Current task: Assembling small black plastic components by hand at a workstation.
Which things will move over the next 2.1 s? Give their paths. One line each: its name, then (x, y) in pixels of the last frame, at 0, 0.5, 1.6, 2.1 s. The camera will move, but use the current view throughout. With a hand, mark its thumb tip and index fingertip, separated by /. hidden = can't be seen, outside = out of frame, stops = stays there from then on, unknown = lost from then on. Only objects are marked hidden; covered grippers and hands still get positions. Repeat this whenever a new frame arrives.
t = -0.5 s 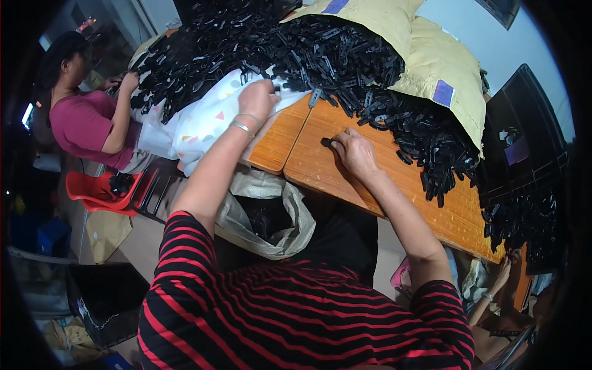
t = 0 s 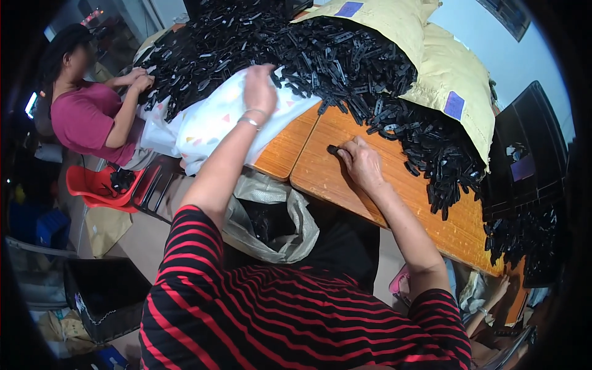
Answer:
black plastic strip piece: (336, 151) (323, 151) (331, 148) (330, 146)
small black plastic part: hidden (298, 90) (328, 145) (327, 144)
left hand: (266, 84)/(266, 67) (290, 93)/(294, 84) (326, 139)/(323, 138) (323, 138)/(315, 138)
right hand: (340, 151)/(343, 149) (329, 150)/(331, 148) (336, 145)/(339, 150) (333, 142)/(340, 148)

